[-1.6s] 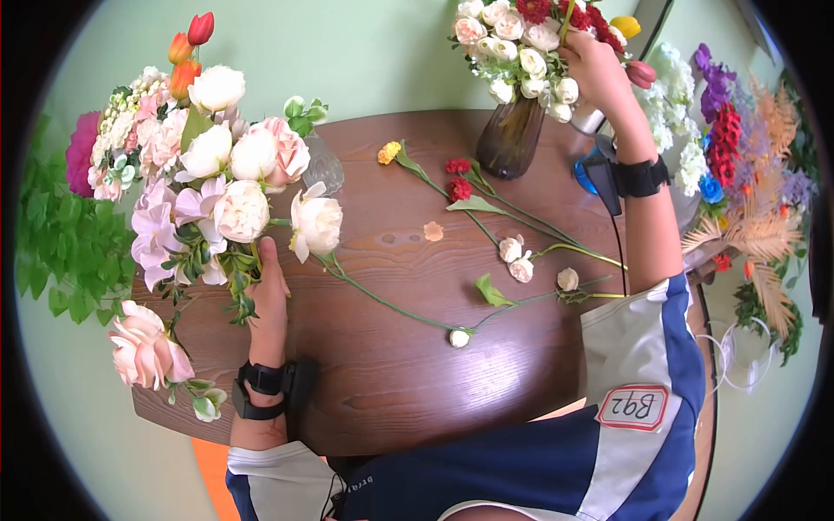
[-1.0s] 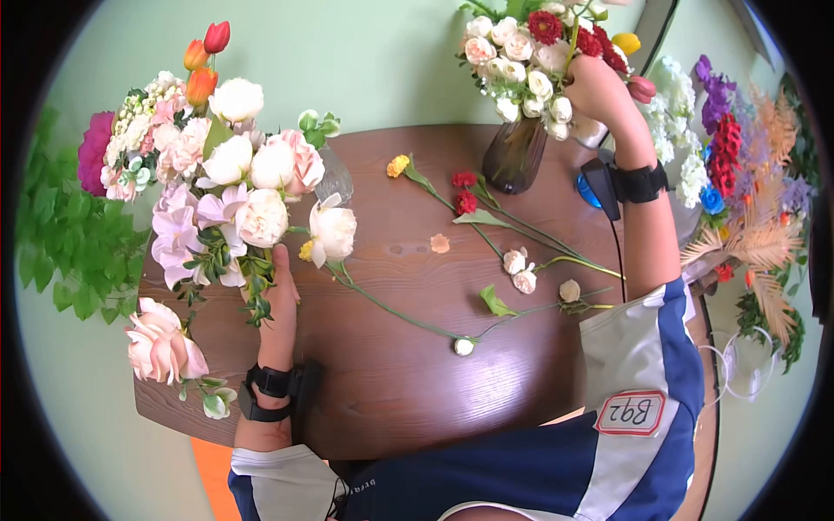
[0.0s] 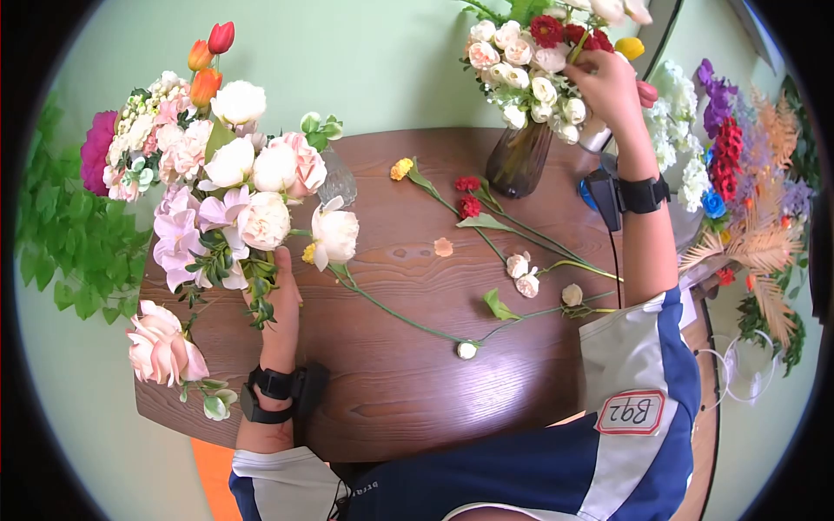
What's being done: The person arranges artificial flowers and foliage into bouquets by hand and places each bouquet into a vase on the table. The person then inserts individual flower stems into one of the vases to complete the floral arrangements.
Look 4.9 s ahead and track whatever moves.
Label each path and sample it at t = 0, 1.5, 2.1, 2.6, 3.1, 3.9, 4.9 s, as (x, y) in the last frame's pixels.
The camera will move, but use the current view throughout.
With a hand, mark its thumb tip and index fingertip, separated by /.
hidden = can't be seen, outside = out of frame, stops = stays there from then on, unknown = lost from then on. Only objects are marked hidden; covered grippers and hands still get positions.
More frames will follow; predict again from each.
pink, white and lilac bouquet: (244, 221) (245, 217) (246, 218) (243, 218) (259, 248) (255, 264) (260, 221)
pale pink rose sprig: (593, 23) (586, 78) (591, 79) (589, 89) stops
yellow flower stem: (348, 281) (348, 281) (348, 281) (348, 281) (348, 281) (381, 210) (326, 162)
left hand: (280, 259)/(283, 257) (278, 252)/(286, 265) (277, 252)/(285, 267) (277, 255)/(282, 258) (238, 312)/(231, 300) (285, 281)/(287, 263) (349, 309)/(328, 286)
right hand: (574, 74)/(576, 68) (585, 88)/(587, 81) (593, 86)/(590, 68) (634, 87)/(633, 83) (413, 316)/(436, 292) (422, 261)/(431, 252) (346, 306)/(342, 280)

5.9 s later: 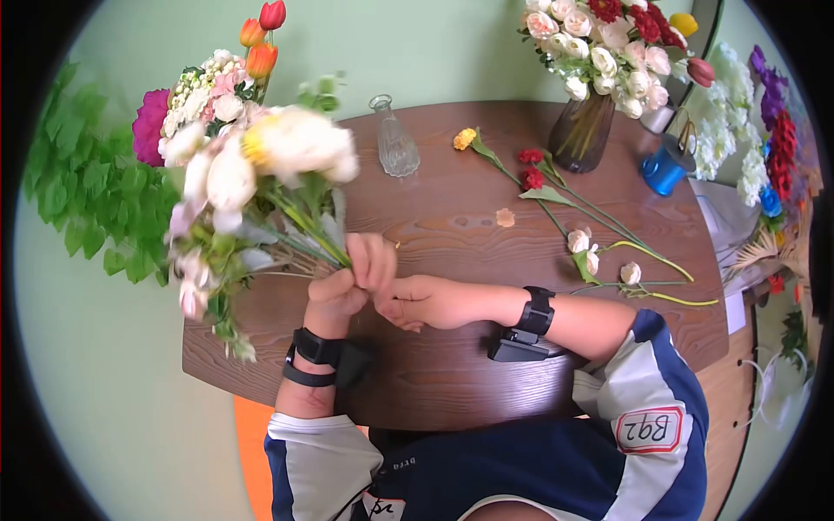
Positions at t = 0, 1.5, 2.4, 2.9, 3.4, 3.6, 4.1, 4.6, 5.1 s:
pink, white and lilac bouquet: (261, 202) (320, 275) (345, 215) (319, 184) (352, 199) (352, 198) (372, 236) (338, 224) (335, 197)
yellow flower stem: (271, 163) (418, 268) (403, 130) (395, 122) (383, 110) (376, 103) (409, 135) (363, 126) hidden
orange-yellow flower stem: (485, 152) (417, 85) (555, 161) (336, 254) (384, 148) (393, 173) (361, 330) (260, 310) (278, 235)
left hand: (363, 261)/(355, 273) (331, 255)/(323, 246) (357, 250)/(353, 237) (338, 229)/(325, 217) (391, 255)/(381, 230) (380, 268)/(371, 238) (383, 317)/(376, 285) (395, 299)/(390, 273) (397, 271)/(388, 265)
right hand: (381, 302)/(394, 313) (468, 218)/(471, 211) (431, 274)/(441, 272) (382, 338)/(389, 329) (399, 280)/(408, 288) (409, 278)/(407, 273) (447, 272)/(447, 246) (400, 299)/(384, 282) (395, 306)/(387, 303)

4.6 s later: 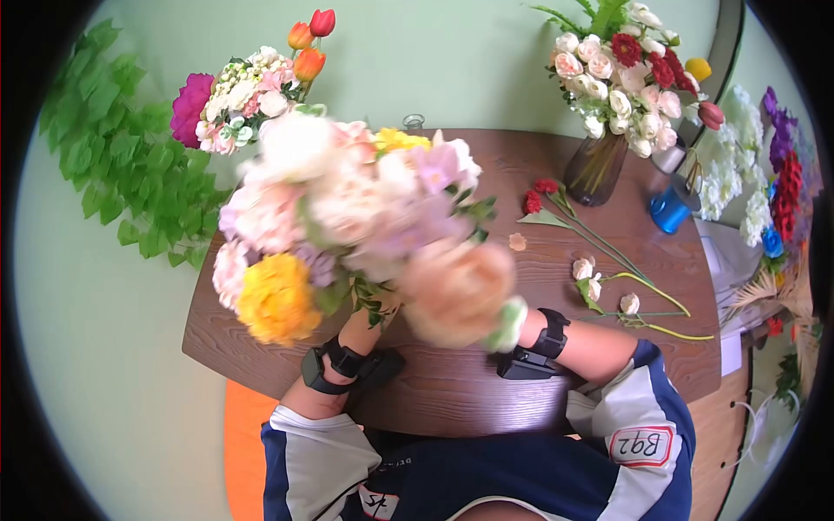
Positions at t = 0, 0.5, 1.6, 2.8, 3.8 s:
pink, white and lilac bouquet: (365, 228) (364, 203) (314, 230) (334, 241) (334, 226)
yellow flower stem: (401, 141) hidden (346, 132) (396, 134) (419, 133)
orange-yellow flower stem: (278, 298) (304, 231) (241, 274) (263, 319) (249, 290)
left hand: (408, 305)/(407, 279) (414, 278)/(406, 272) (401, 263)/(388, 279) (408, 215)/(395, 242) (416, 266)/(400, 287)
right hand: (415, 303)/(401, 286) (407, 311)/(399, 308) (407, 301)/(404, 285) (403, 309)/(398, 310) (399, 311)/(386, 311)

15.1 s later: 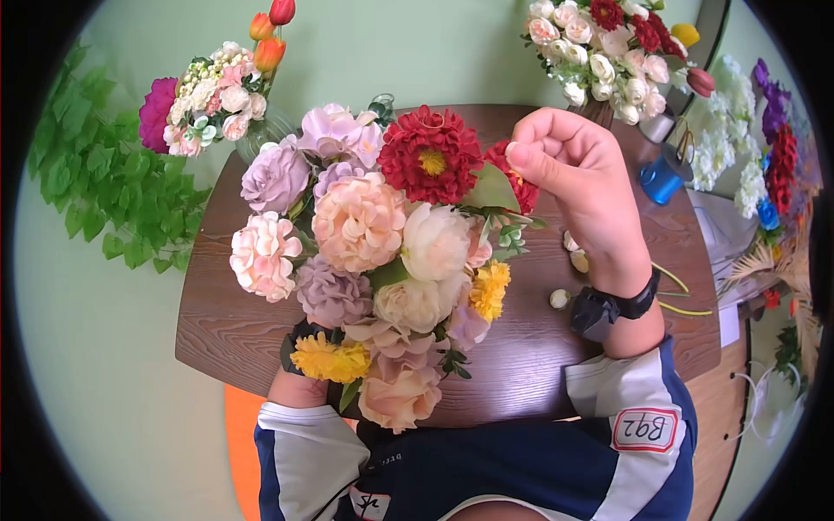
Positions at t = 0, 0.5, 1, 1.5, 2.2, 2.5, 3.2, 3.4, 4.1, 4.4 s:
pink, white and lilac bouquet: hidden hidden hidden (248, 212) (284, 188) hidden hidden hidden hidden hidden
yellow flower stem: hidden hidden hidden (284, 157) (338, 140) hidden hidden hidden hidden hidden
orange-yellow flower stem: hidden hidden hidden (164, 256) (202, 221) hidden hidden hidden hidden hidden
red flower stem: (463, 167) (362, 117) (291, 91) (246, 78) (283, 76) hidden hidden hidden hidden hidden
cream two-bloom rose sprig: (575, 249) (575, 249) (575, 249) (502, 223) (544, 49) (462, 142) (437, 269) (440, 247) (406, 195) (405, 188)
right hand: (511, 151)/(512, 150) (584, 160)/(576, 136) (621, 245)/(617, 232) (563, 236)/(561, 229) (535, 139)/(490, 123) (498, 181)/(448, 188) (389, 205)/(375, 200) (372, 218)/(349, 193) (383, 216)/(378, 191) (374, 205)/(365, 183)

